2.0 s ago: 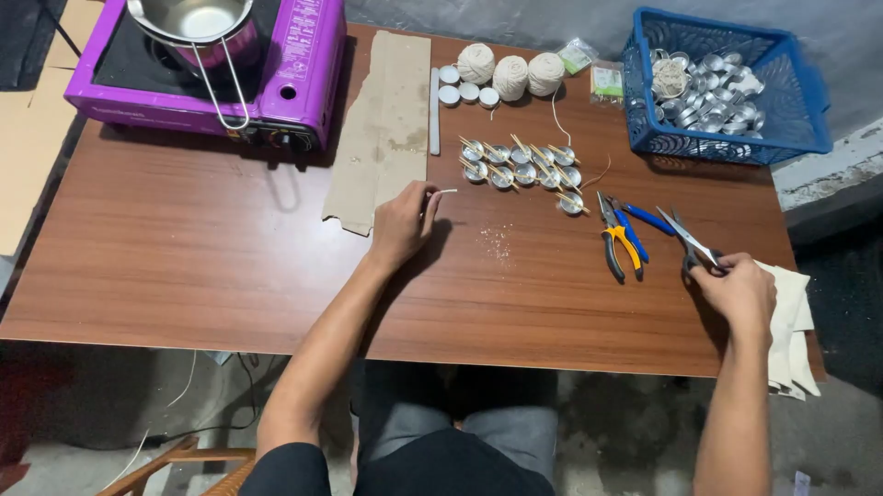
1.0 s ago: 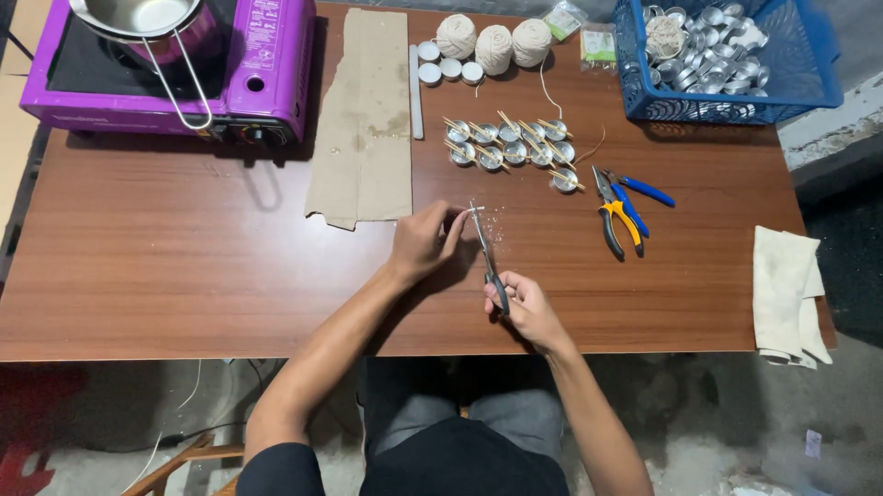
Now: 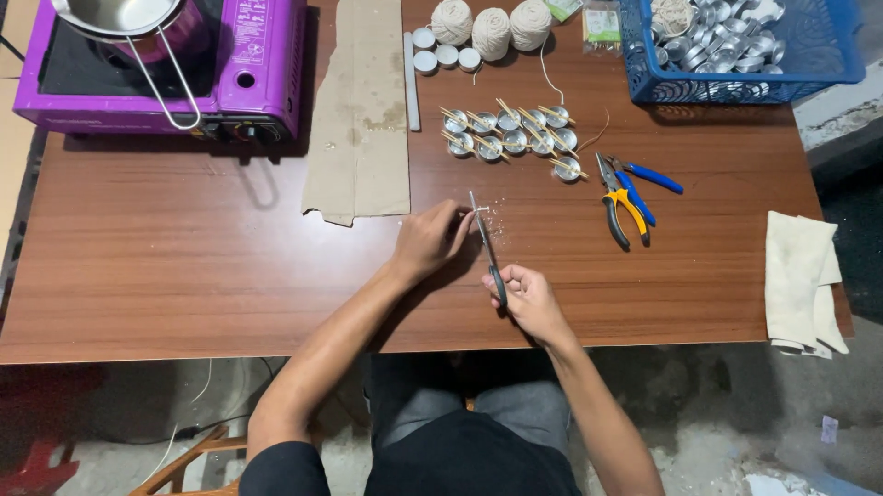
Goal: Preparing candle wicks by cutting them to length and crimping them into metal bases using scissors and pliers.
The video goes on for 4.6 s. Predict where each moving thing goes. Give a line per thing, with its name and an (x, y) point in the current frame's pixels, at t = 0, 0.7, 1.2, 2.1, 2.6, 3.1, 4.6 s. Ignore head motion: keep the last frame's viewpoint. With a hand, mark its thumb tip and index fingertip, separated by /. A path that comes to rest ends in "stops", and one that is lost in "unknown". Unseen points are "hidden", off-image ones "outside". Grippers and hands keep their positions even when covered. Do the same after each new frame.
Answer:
black-handled scissors: (490, 252) (490, 251) (488, 253) (502, 237) (497, 237) (515, 254) (714, 168)
long white wick string: (473, 212) hidden hidden (370, 193) stops
short white wick piece: (483, 208) (478, 215) (477, 217) hidden hidden (462, 200) (478, 211)
left hand: (471, 218)/(469, 213) (470, 220)/(468, 215) (467, 219)/(468, 214) (424, 183)/(431, 177) (462, 204)/(478, 204) (461, 200)/(465, 197) (474, 212)/(475, 208)
right hand: (485, 279)/(491, 289) (485, 264)/(490, 286) (484, 264)/(487, 285) (538, 238)/(508, 282) (534, 239)/(506, 282) (545, 260)/(514, 291) (491, 221)/(483, 203)

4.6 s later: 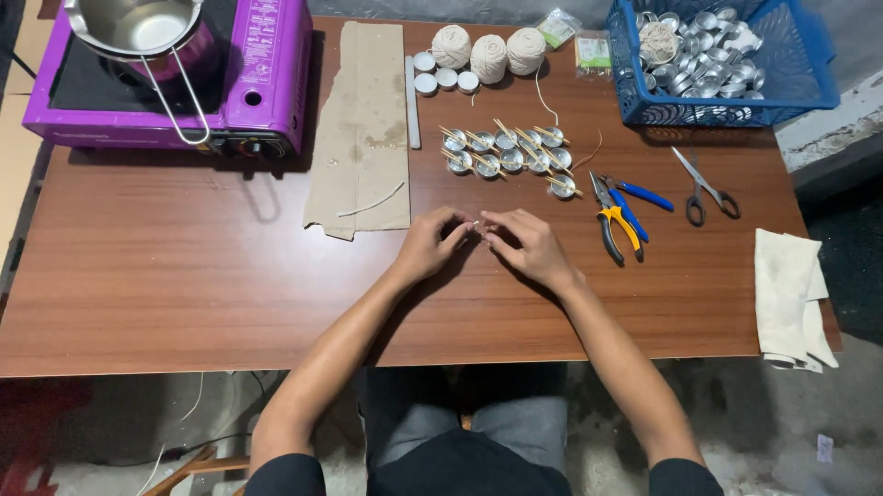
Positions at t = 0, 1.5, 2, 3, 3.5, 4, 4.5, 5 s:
short white wick piece: (476, 223) (500, 206) stops
right hand: (488, 233)/(481, 216) (503, 209)/(502, 204) (503, 213)/(504, 202) (550, 171)/(548, 166) (571, 109)/(582, 87) (565, 101)/(581, 74) (573, 95)/(574, 83) (584, 93)/(581, 83)

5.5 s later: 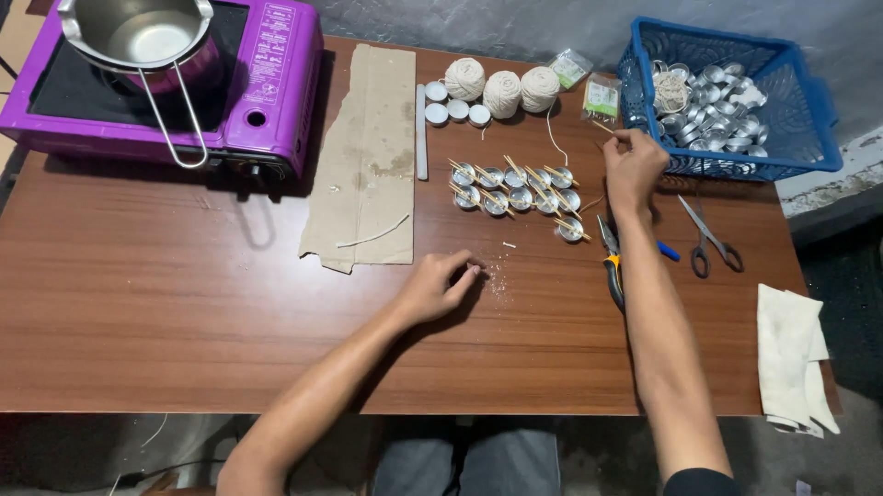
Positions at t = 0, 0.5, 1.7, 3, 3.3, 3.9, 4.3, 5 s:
wooden toothpick: (604, 128) (500, 260) (479, 248) stops
left hand: (478, 269)/(483, 266) (481, 262)/(486, 241) (474, 263)/(478, 259) stops
right hand: (614, 140)/(613, 137) (516, 265)/(521, 256) (521, 249)/(519, 246) (584, 135)/(589, 115) (588, 131)/(593, 127) (590, 128)/(591, 122) (596, 122)/(592, 118) (596, 119)/(597, 117)

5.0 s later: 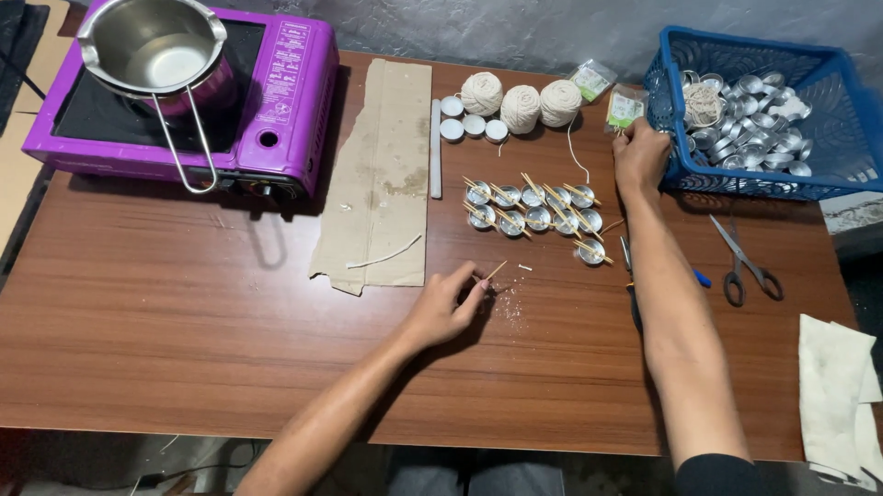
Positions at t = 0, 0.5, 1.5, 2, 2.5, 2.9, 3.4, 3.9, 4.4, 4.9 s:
wooden toothpick: (497, 271) (498, 273) (504, 281) (498, 267) (507, 280) (508, 284) (505, 288) (507, 288) (505, 274) (510, 281)
wooden toothpick: hidden hidden (627, 158) (515, 287) (513, 284) (511, 286) (508, 291) (510, 292) (508, 279) (513, 285)
right hand: (624, 137)/(625, 135) (627, 134)/(632, 133) (640, 172)/(637, 162) (542, 283)/(535, 276) (531, 283)/(524, 274) (520, 289)/(518, 274) (518, 290)/(517, 277) (525, 286)/(523, 273) (536, 277)/(541, 267) (545, 271)/(539, 269)

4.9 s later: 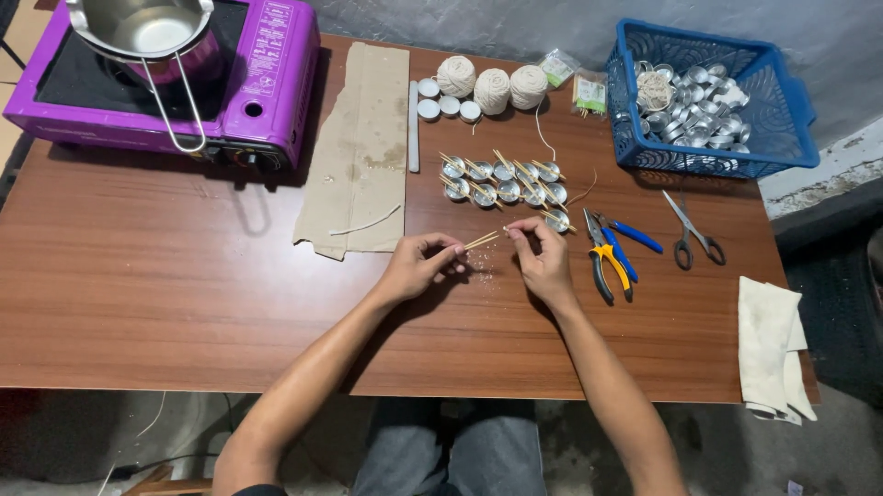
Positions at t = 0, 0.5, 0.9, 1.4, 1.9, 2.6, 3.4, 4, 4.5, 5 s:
short white wick piece: (506, 229) (495, 239) hidden hidden hidden (474, 261) (478, 261) (473, 247) stops
wooden toothpick: (480, 238) (479, 242) (478, 242) (476, 248) (479, 249) (472, 258) (475, 259) (482, 243) stops
wooden toothpick: (483, 242) (482, 245) (480, 245) (481, 251) (485, 251) (474, 265) (479, 263) (483, 245) stops
left hand: (462, 251)/(468, 250) (462, 252)/(467, 251) (462, 254)/(466, 253) (461, 256)/(466, 258) (460, 257)/(466, 259) (462, 259)/(465, 263) (472, 270)/(478, 267) (458, 260)/(464, 256) (465, 260)/(468, 261) (465, 262)/(468, 262)
right hand: (512, 231)/(508, 230) (501, 238)/(497, 238) (487, 246)/(497, 228) (480, 256)/(478, 235) (484, 262)/(485, 230) (485, 260)/(480, 255) (485, 262)/(480, 255) (479, 256)/(482, 252) (480, 255)/(476, 259) (481, 255)/(477, 259)

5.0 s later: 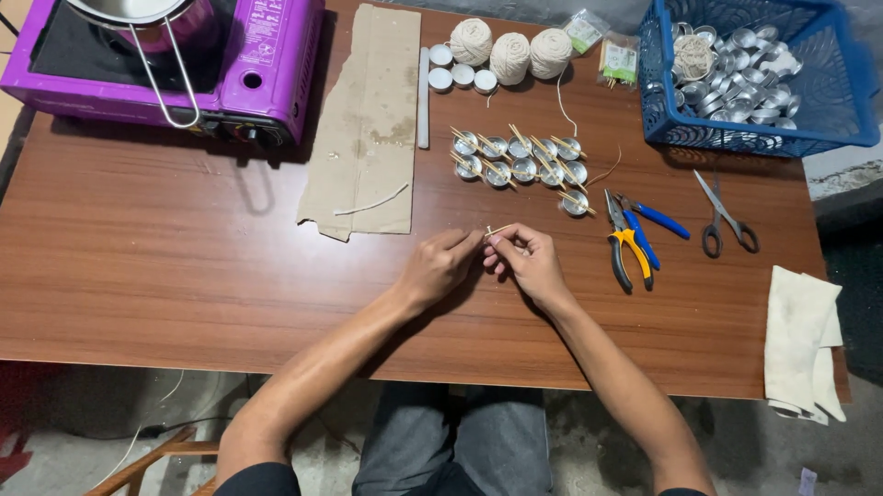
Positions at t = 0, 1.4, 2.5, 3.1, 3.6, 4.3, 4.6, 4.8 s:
short white wick piece: (490, 233) (492, 245) (487, 250) (486, 249) (486, 252) (488, 252) (489, 254) (492, 246)
wooden toothpick: (502, 230) hidden hidden hidden hidden hidden hidden (494, 255)
right hand: (494, 239)/(489, 242) (497, 250)/(488, 244) (495, 252)/(488, 244) (494, 253)/(487, 245) (495, 253)/(490, 246) (495, 253)/(490, 248) (494, 253)/(488, 247) (577, 188)/(575, 187)

